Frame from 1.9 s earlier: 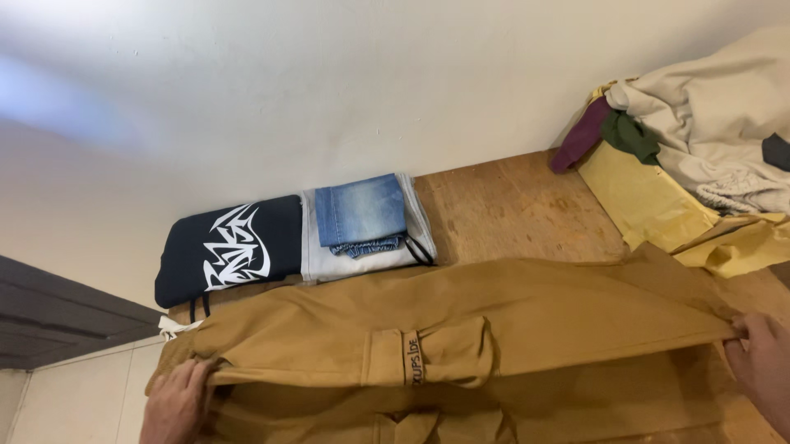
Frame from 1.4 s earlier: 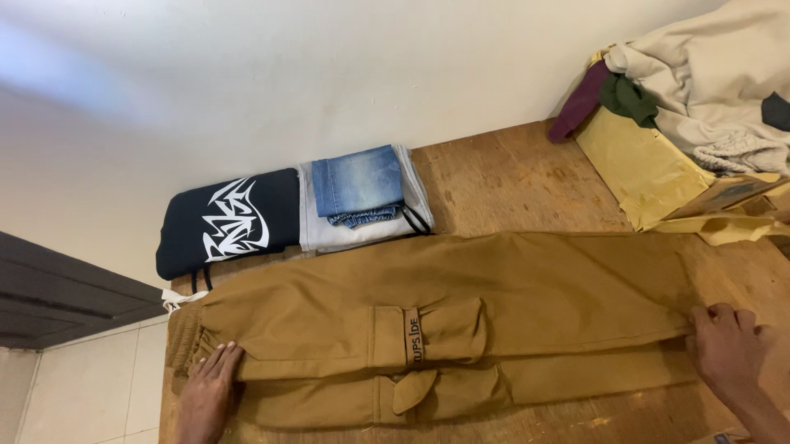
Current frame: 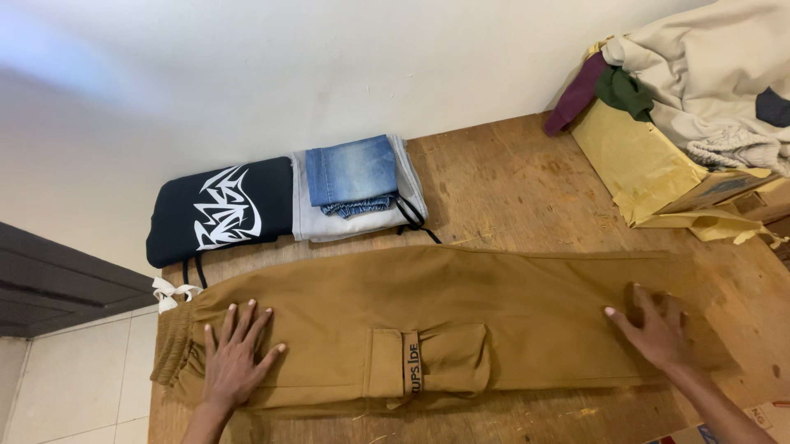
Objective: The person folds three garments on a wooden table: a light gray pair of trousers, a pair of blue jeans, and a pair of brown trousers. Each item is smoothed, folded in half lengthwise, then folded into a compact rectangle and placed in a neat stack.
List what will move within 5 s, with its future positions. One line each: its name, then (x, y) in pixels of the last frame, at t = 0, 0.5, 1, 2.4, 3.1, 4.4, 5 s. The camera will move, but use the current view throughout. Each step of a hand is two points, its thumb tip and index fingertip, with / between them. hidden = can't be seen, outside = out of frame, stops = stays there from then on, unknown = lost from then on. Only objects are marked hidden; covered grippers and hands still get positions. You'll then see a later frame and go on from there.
brown cargo trousers: (432, 326) (413, 313) (421, 310) stops
left hand: (280, 343)/(263, 306) (275, 358)/(252, 321) (283, 344)/(258, 318) (473, 295)/(457, 261) (503, 318)/(480, 273) (507, 333)/(479, 287) (508, 332)/(480, 287)
right hand: (611, 310)/(637, 282) (571, 280)/(600, 250) (563, 267)/(591, 234) (576, 228)/(585, 198) (578, 257)/(591, 227) (534, 256)/(540, 227) (579, 232)/(590, 204)

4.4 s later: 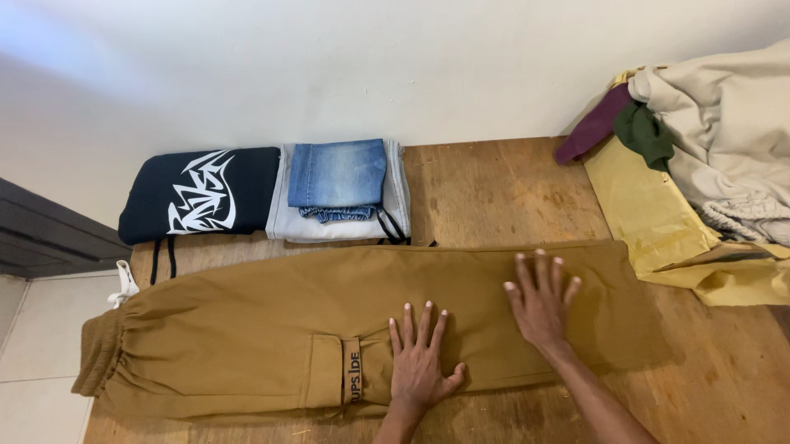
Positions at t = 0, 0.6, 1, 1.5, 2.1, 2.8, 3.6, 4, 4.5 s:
brown cargo trousers: (370, 329) (370, 329) (370, 329) (370, 329) (370, 329) (374, 336) (389, 335) stops
left hand: (460, 365)/(441, 311) (460, 365)/(441, 312) (459, 365)/(440, 312) (442, 348)/(436, 308) (322, 414)/(310, 353) (314, 409)/(321, 397) (291, 383)/(277, 333) (235, 353)/(214, 316) (171, 339)/(127, 317)
right hand: (509, 286)/(523, 255) (566, 267)/(584, 238) (602, 313)/(628, 284) (455, 337)/(464, 302) (381, 407)/(376, 358) (378, 404)/(377, 398) (351, 364)/(358, 324) (339, 329)/(352, 290) (345, 301)/(363, 264)

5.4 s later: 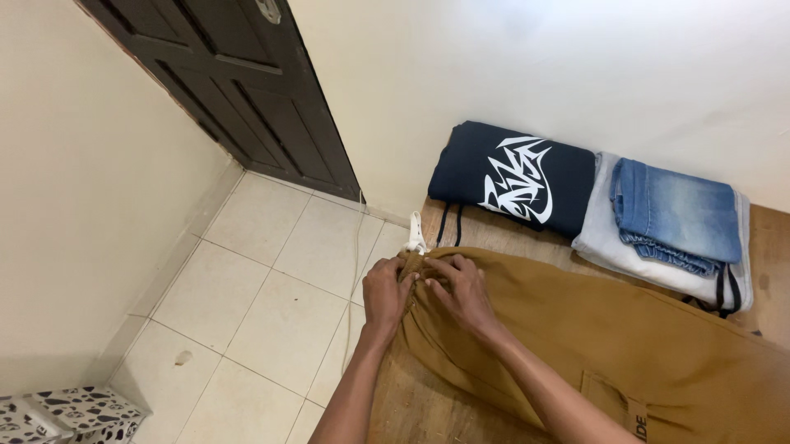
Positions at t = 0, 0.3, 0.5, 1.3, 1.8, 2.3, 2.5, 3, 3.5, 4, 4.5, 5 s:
left hand: (415, 275)/(404, 264) (407, 274)/(399, 272) (408, 271)/(401, 274) (407, 269)/(398, 259) (403, 277)/(393, 270) (404, 280)/(404, 265) (403, 280)/(398, 260) (420, 290)/(409, 257) (417, 290)/(400, 254) (469, 307)/(461, 269) (706, 435)/(713, 394) (708, 437)/(718, 395)
right hand: (429, 283)/(430, 261) (418, 263)/(407, 251) (413, 261)/(408, 255) (413, 263)/(411, 252) (416, 306)/(418, 270) (416, 303)/(416, 266) (416, 303)/(413, 269) (447, 301)/(458, 262) (549, 323)/(569, 286) (725, 406)/(746, 374) (738, 437)/(771, 411) (754, 415)/(775, 382)

